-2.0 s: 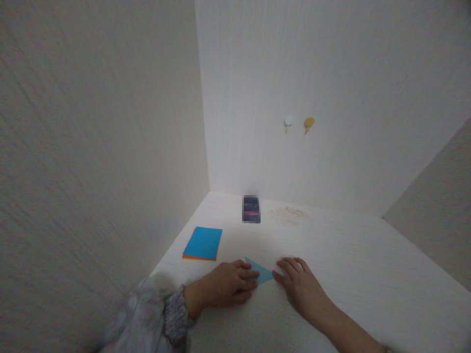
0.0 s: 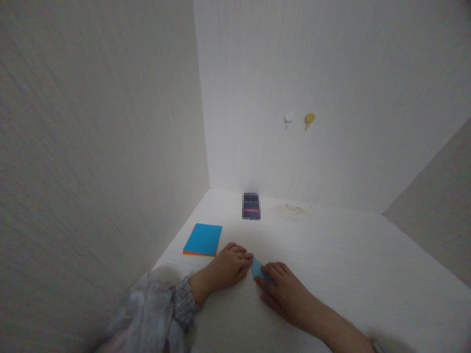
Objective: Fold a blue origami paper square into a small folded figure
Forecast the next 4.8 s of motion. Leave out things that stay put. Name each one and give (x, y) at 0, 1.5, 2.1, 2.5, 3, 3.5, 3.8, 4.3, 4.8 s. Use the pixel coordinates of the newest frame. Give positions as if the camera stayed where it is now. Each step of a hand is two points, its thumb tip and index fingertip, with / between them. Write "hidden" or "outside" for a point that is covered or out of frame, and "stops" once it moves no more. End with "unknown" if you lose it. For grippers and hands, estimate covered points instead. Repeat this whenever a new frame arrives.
light blue origami paper: (258, 270) (258, 264) (258, 262) (260, 269) (263, 257) (262, 258) (260, 262) stops
left hand: (249, 267)/(256, 263) (251, 263)/(251, 257) (254, 271)/(251, 256) (256, 262)/(254, 255) (262, 264)/(259, 257) (261, 263)/(255, 254) (260, 259)/(258, 258) stops
right hand: (264, 294)/(256, 281) (264, 269)/(264, 257) (266, 270)/(266, 264) (267, 260)/(270, 252) (264, 265)/(265, 271) (266, 265)/(260, 264) (263, 268)/(257, 260) stops

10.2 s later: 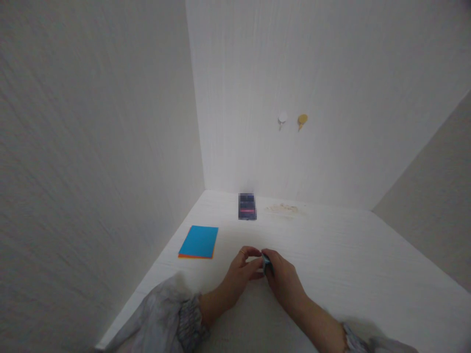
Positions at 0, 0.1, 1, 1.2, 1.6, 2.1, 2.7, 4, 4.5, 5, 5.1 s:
light blue origami paper: (266, 264) (266, 264) (265, 275) (263, 272) (261, 273) (260, 270) (259, 275) (258, 269) stops
left hand: (261, 260)/(259, 254) (259, 255)/(258, 253) (259, 259)/(258, 258) (258, 256)/(256, 257) (257, 257)/(256, 258) (261, 262)/(257, 255) (258, 259)/(256, 257) (256, 257)/(251, 254) (253, 262)/(250, 253) (253, 272)/(260, 260) (253, 272)/(260, 260)
right hand: (270, 265)/(260, 253) (270, 265)/(259, 255) (267, 269)/(257, 263) (273, 270)/(257, 259) (265, 260)/(260, 258) (263, 261)/(260, 267) (264, 260)/(262, 274) (259, 274)/(260, 268) (264, 266)/(266, 275) (267, 269)/(261, 264) (267, 270)/(257, 261)

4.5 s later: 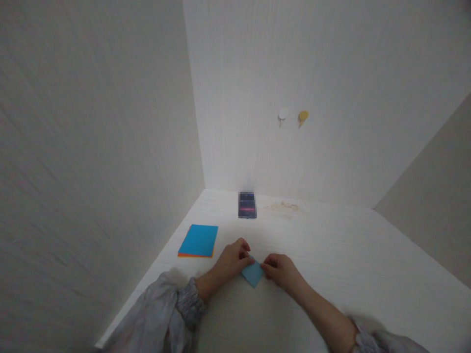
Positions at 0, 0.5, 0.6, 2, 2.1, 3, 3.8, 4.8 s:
light blue origami paper: (253, 273) (256, 270) (256, 270) (253, 270) (253, 270) (252, 270) (257, 269) (264, 273)
left hand: (253, 260)/(250, 252) (252, 271)/(259, 259) (252, 271)/(259, 259) (252, 270)/(258, 260) (253, 269)/(258, 258) (246, 283)/(252, 264) (252, 306)/(262, 267) (262, 282)/(263, 279)
right hand: (264, 264)/(265, 274) (266, 268)/(260, 262) (267, 269)/(256, 260) (256, 291)/(247, 267) (258, 291)/(249, 269) (257, 293)/(250, 269) (267, 307)/(253, 281) (272, 288)/(261, 275)

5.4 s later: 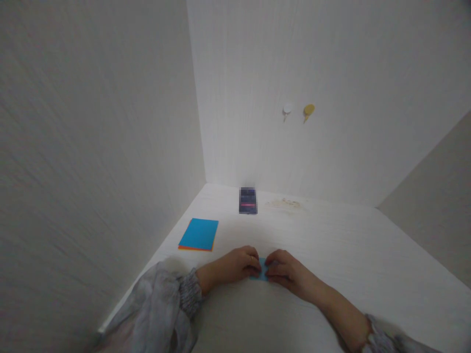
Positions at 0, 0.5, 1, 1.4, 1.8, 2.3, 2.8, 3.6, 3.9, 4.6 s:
left hand: (261, 276)/(263, 274) (255, 276)/(260, 275) (250, 275)/(256, 271) (252, 276)/(261, 275) (254, 282)/(261, 281) (252, 281)/(259, 284) (251, 281)/(257, 284) (248, 288)/(263, 276) (248, 286)/(257, 284) (247, 286)/(262, 277)
right hand: (270, 279)/(265, 279) (268, 267)/(265, 271) (265, 263)/(264, 267) stops

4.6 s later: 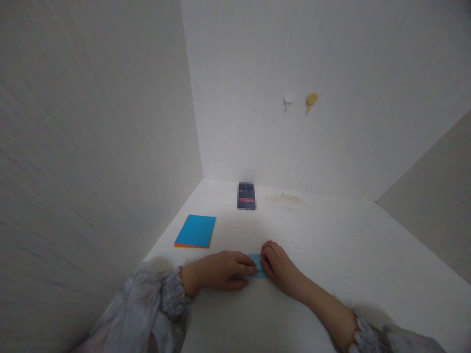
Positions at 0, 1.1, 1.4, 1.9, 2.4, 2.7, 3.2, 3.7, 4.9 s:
left hand: (246, 285)/(262, 276) (250, 284)/(255, 289) (250, 283)/(254, 289) (250, 283)/(256, 287) (250, 281)/(256, 285) (250, 282)/(256, 284) (250, 281)/(259, 285) (251, 284)/(259, 286) (242, 292)/(257, 280)

